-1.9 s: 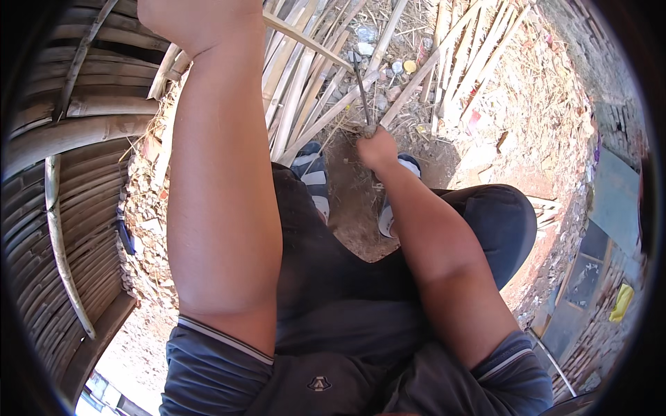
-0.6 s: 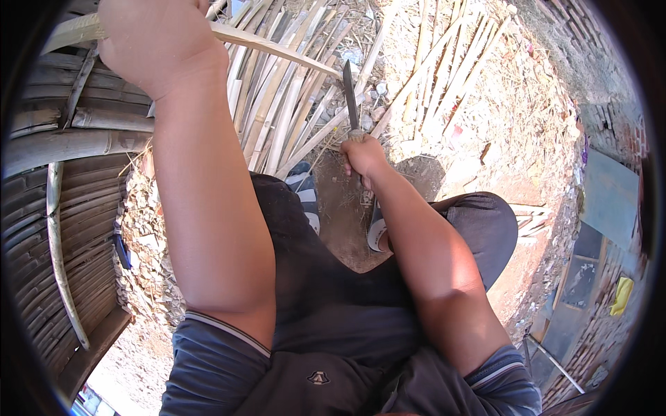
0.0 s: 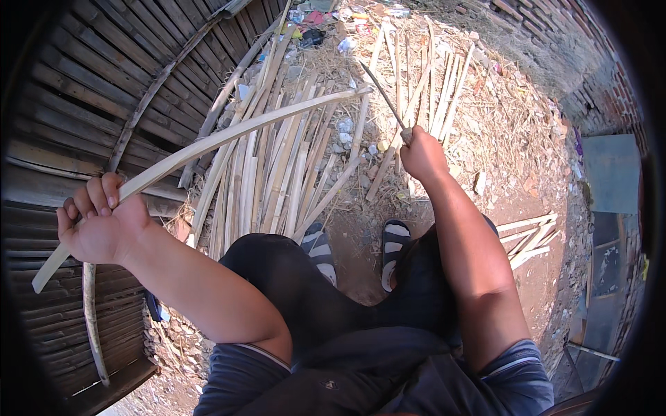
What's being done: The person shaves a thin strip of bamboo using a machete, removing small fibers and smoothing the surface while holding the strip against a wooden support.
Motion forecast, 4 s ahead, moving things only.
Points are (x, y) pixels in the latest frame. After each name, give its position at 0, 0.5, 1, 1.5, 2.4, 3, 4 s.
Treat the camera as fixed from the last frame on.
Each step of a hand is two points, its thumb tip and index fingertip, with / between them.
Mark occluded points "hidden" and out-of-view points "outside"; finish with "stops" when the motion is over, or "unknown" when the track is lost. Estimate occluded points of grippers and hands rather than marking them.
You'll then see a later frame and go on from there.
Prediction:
machete with wooden handle: (391, 108) (364, 91) (449, 66) (499, 93) (455, 57) (333, 86) (383, 59)
long pale bamboo strip: (221, 137) (229, 121) (250, 150) (372, 128) (358, 136) (277, 109) (258, 141)
left hand: (63, 205)/(74, 213) (54, 218)/(70, 228) (75, 261)/(88, 262) (143, 193)/(205, 190) (349, 161)/(333, 157) (280, 138)/(266, 143) (228, 193)/(218, 216)
right hand: (406, 146)/(412, 136) (385, 141)/(392, 120) (420, 113)/(420, 99) (468, 117)/(463, 101) (417, 118)/(415, 95) (394, 126)/(392, 101) (396, 107)/(410, 104)

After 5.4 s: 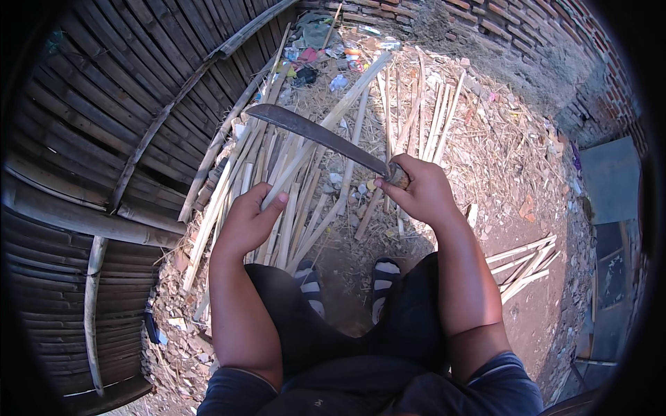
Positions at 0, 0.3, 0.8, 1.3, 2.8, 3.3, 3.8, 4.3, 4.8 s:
machete with wooden handle: (338, 145) (357, 129) (384, 107) (393, 101) (347, 137) (339, 145) (398, 104) (374, 121) (424, 98)
left hand: (287, 194)/(278, 200) (280, 187)/(275, 199) (272, 188)/(270, 213) (273, 190)/(272, 211) (272, 186)/(268, 210) (272, 187)/(267, 208) (275, 185)/(269, 203) (276, 184)/(267, 203) (270, 189)/(266, 211)
right hand: (379, 186)/(392, 169) (389, 175)/(404, 162) (402, 160)/(420, 149) (413, 151)/(428, 146) (389, 175)/(402, 151) (393, 173)/(397, 149) (416, 148)/(411, 148) (406, 160)/(401, 164) (432, 137)/(430, 139)

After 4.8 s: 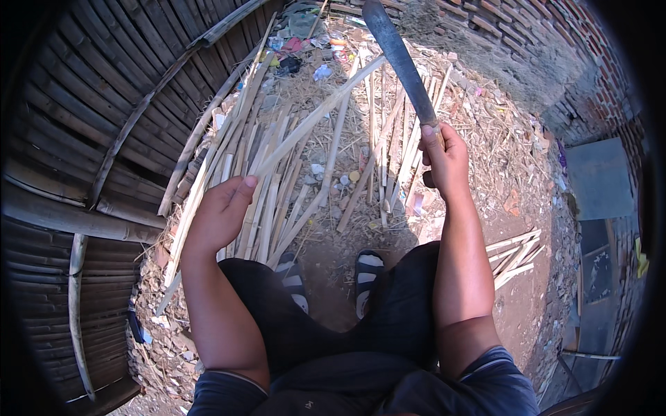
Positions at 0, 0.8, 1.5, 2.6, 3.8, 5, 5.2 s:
machete with wooden handle: (413, 87) (482, 97) (485, 98) (315, 146) (327, 122) (318, 200) (377, 139)
long pale bamboo strip: (265, 165) (303, 186) (304, 190) (269, 170) (265, 161) (246, 245) (243, 263)
left hand: (251, 179)/(247, 202) (279, 199)/(265, 224) (282, 202)/(268, 225) (252, 183)/(247, 211) (256, 175)/(242, 195) (233, 276)/(213, 284) (237, 293)/(214, 298)
right hand: (420, 127)/(419, 129) (442, 119)/(451, 125) (440, 120)/(452, 124) (366, 168)/(376, 148) (372, 166)/(385, 154) (382, 214)/(392, 199) (419, 187)/(429, 173)

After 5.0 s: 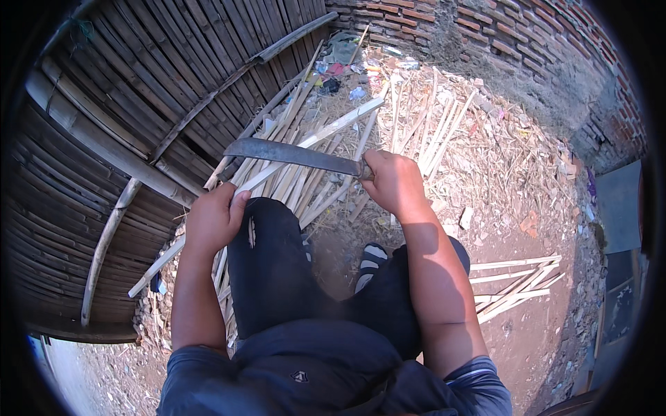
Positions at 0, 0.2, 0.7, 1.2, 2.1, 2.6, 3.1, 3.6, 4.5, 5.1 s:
machete with wooden handle: (315, 159) (364, 124) (411, 110) (368, 120) (357, 111) (376, 106) (343, 111) (347, 96) (434, 85) (340, 118)
long pale bamboo strip: (260, 176) (255, 187) (228, 196) (229, 205) (255, 175) (291, 138) (288, 149) (307, 164) (308, 143) (344, 121)
left hand: (245, 191)/(231, 200) (244, 204)/(229, 209) (218, 213)/(205, 224) (221, 222)/(208, 231) (244, 189)/(233, 200) (296, 142)/(286, 149) (293, 152)/(285, 159) (318, 167)/(308, 165) (234, 181)/(224, 176) (304, 159)/(287, 155)
right hand: (364, 177)/(371, 166) (400, 165)/(409, 154) (416, 155)/(427, 147) (395, 164)/(406, 151) (371, 161)/(383, 145) (379, 147)/(389, 142) (355, 152)/(363, 144) (340, 137)/(348, 132) (413, 102)/(419, 107) (353, 158)/(359, 153)

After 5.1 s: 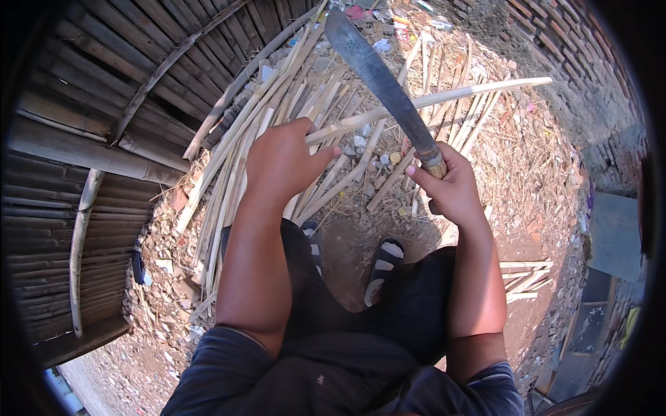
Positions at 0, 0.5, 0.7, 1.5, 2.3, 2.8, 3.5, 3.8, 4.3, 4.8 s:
machete with wooden handle: (395, 102) (382, 116) (429, 86) (451, 84) (434, 91) (413, 98) stops
long pale bamboo strip: (401, 107) (431, 105) (431, 82) (417, 62) (363, 22) (340, 21) (349, 29) (341, 24) (346, 26) (376, 26)
left hand: (336, 155)/(307, 143) (334, 165)/(310, 156) (328, 156)/(306, 150) (324, 138)/(295, 141) (309, 118)/(287, 125) (306, 115)/(284, 126) (311, 117)/(289, 128) (307, 116)/(285, 124) stops
right hand: (410, 168)/(415, 157) (434, 156)/(444, 135) (451, 143)/(465, 132) (444, 143)/(442, 139) (440, 159)/(438, 150) (430, 169)/(427, 157) (434, 168)/(431, 158) stops

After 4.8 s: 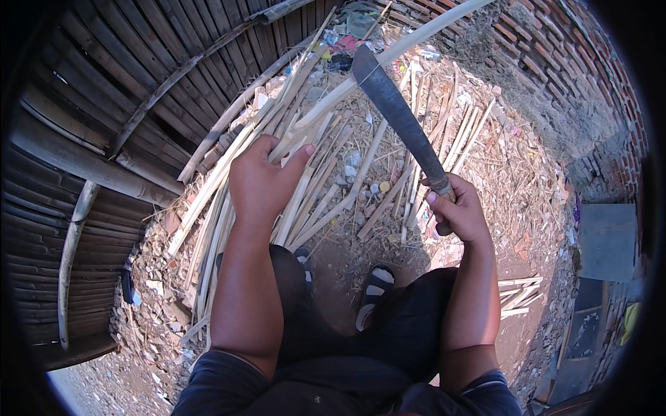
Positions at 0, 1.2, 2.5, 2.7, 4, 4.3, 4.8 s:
machete with wooden handle: (409, 130) (373, 150) (376, 144) (386, 136) (371, 146) (398, 131) (367, 153)
long pale bamboo strip: (375, 63) (423, 115) (424, 111) (425, 113) (423, 107) (421, 103) (416, 101)
left hand: (311, 150)/(281, 150) (351, 201)/(324, 184) (357, 205)/(335, 184) (356, 205)/(333, 185) (362, 203)/(334, 166) (363, 200)/(333, 160) (360, 198)/(329, 159)
right hand: (425, 195)/(424, 185) (403, 207)/(404, 197) (399, 203)/(399, 190) (404, 197)/(403, 187) (398, 201)/(399, 194) (404, 195)/(403, 188) (396, 209)/(396, 198)

